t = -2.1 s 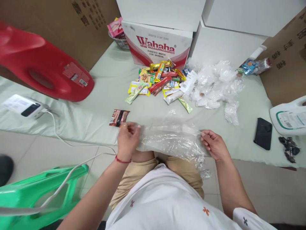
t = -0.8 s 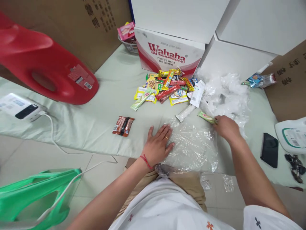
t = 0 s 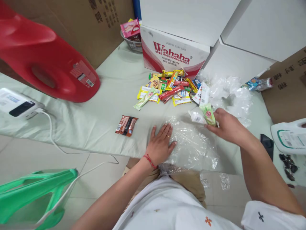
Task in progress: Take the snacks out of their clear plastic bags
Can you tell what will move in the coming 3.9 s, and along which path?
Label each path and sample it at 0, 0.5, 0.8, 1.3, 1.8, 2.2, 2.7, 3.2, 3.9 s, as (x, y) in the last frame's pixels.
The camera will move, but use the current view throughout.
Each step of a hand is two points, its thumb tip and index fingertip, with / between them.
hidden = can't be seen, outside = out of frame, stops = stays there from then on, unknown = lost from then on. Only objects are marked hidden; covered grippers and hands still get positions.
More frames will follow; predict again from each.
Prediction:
clear plastic wrap sheet: (190, 146) (190, 146) (190, 146) (190, 146) (190, 146) (190, 146) (190, 146) (195, 148) (190, 136)
green and red snack stick: (209, 116) (185, 154) (185, 154) (187, 143) (190, 144) (190, 144) (190, 144) (190, 144) (185, 143)
white snack stick: (198, 118) (186, 143) (186, 143) (186, 137) (189, 137) stops
pale green snack stick: (144, 100) (144, 100) (144, 100) (144, 100) (142, 103) (169, 108) (189, 151) (188, 152) hidden
left hand: (175, 142)/(174, 127) (172, 139)/(174, 128) (172, 138)/(174, 128) (172, 138)/(175, 129) (173, 139)/(174, 129) (172, 139)/(173, 127) (169, 152)/(173, 141) (171, 153)/(172, 155) (173, 132)/(171, 133)
right hand: (206, 125)/(209, 124) (200, 142)/(198, 134) (216, 114)/(216, 107) (193, 147)/(189, 137) (154, 99)/(143, 94) (175, 117)/(175, 110) (204, 159)/(201, 149) (219, 167)/(216, 166) (190, 126)/(189, 119)

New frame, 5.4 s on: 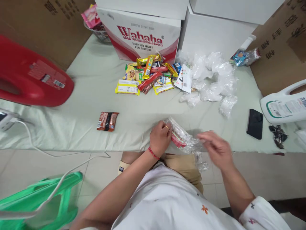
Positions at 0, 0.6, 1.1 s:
clear plastic wrap sheet: (183, 137) (178, 139) (174, 138)
green and red snack stick: (178, 140) (174, 141) (171, 138)
left hand: (169, 128)/(170, 131) (170, 128)/(171, 131) (174, 137)/(174, 130)
right hand: (203, 140)/(195, 136) (186, 154)/(178, 156) (176, 129)/(175, 129)

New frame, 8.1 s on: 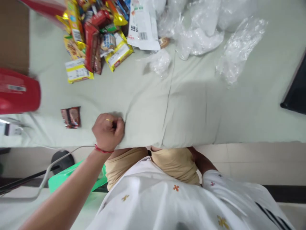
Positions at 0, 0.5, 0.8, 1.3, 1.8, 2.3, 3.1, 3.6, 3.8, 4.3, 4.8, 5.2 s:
clear plastic wrap sheet: (159, 62) (159, 62) (159, 62) (159, 62) (136, 90) (130, 85) (127, 84) (128, 77) (123, 82) (126, 81) (147, 94) (154, 109)
left hand: (121, 119)/(115, 127) (121, 118)/(118, 126) (120, 118)/(120, 125) (118, 120)/(119, 124) (93, 92)/(117, 95) (100, 88)/(115, 92) (69, 87)/(88, 93) (96, 94)/(116, 90) (96, 99)/(124, 103) (110, 101)/(123, 102) (106, 99)/(109, 105) (78, 96)/(88, 99)

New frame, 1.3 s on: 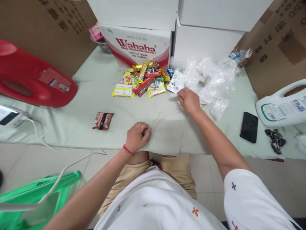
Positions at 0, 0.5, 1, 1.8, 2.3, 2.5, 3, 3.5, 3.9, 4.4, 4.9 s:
clear plastic wrap sheet: (181, 101) (167, 112) (164, 109) (163, 108) (165, 104) (161, 106) (162, 106) (173, 116) (179, 125) (171, 138) (173, 121)
left hand: (149, 129)/(147, 132) (159, 109)/(160, 113) (157, 107)/(156, 110) (145, 103)/(144, 108) (155, 109)/(160, 110) (157, 112)/(162, 118) (162, 115)/(163, 117) (157, 114)/(154, 117) (150, 109)/(149, 111) (157, 122)/(163, 123) (149, 114)/(148, 123)
right hand: (178, 96)/(177, 95) (168, 104)/(170, 106) (158, 115)/(160, 113) (182, 99)/(178, 103) (172, 99)/(175, 103) (168, 100)/(170, 104) (170, 101)/(172, 107) (181, 105)/(186, 108) (189, 125)/(189, 119) (182, 126)/(181, 120) (194, 124)/(195, 122)

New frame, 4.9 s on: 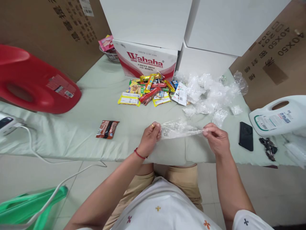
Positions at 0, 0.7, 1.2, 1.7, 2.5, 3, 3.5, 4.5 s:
clear plastic wrap sheet: (181, 130) (174, 136) (171, 144) (166, 139) (173, 140) (172, 139) stops
flat white snack packet: (180, 94) (180, 94) (180, 94) (180, 94) (180, 94) (180, 91) (177, 103) (170, 134)
left hand: (161, 123)/(158, 132) (162, 134)/(167, 142) (156, 150)/(158, 149) (162, 140)/(157, 137) (157, 134)/(160, 126) (154, 133)/(157, 125) (154, 133)/(157, 125) (148, 163)/(154, 157)
right hand: (202, 133)/(203, 132) (178, 124)/(170, 118) (196, 151)/(185, 149) (171, 141)/(166, 140) (191, 127)/(191, 129) (177, 96)/(185, 95) unknown

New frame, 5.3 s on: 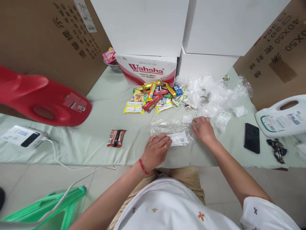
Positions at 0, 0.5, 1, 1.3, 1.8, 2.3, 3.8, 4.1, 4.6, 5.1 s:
clear plastic wrap sheet: (173, 132) (171, 136) (177, 139) (179, 137) (179, 139) (180, 144) (176, 138) (175, 137) (178, 141) (181, 148)
flat white snack packet: (177, 139) (173, 139) (173, 140) (175, 135) (176, 135) (177, 139) (176, 138) (174, 137) (178, 141) (181, 148)
left hand: (164, 146)/(171, 141) (165, 147)/(174, 142) (157, 138)/(155, 138) (168, 139)/(170, 135) (170, 140)/(173, 133) (168, 140)/(177, 136) (171, 141)/(176, 137) (174, 150)/(176, 139) (175, 144)/(176, 141) (183, 144)/(178, 139)
right hand: (192, 125)/(191, 122) (176, 134)/(172, 133) (180, 149)/(168, 144) (175, 150)/(169, 144) (197, 145)/(189, 140) (190, 139)/(184, 138) (183, 151)/(174, 144) (180, 150)/(174, 142) (184, 146)/(179, 137) (189, 149)/(187, 142)

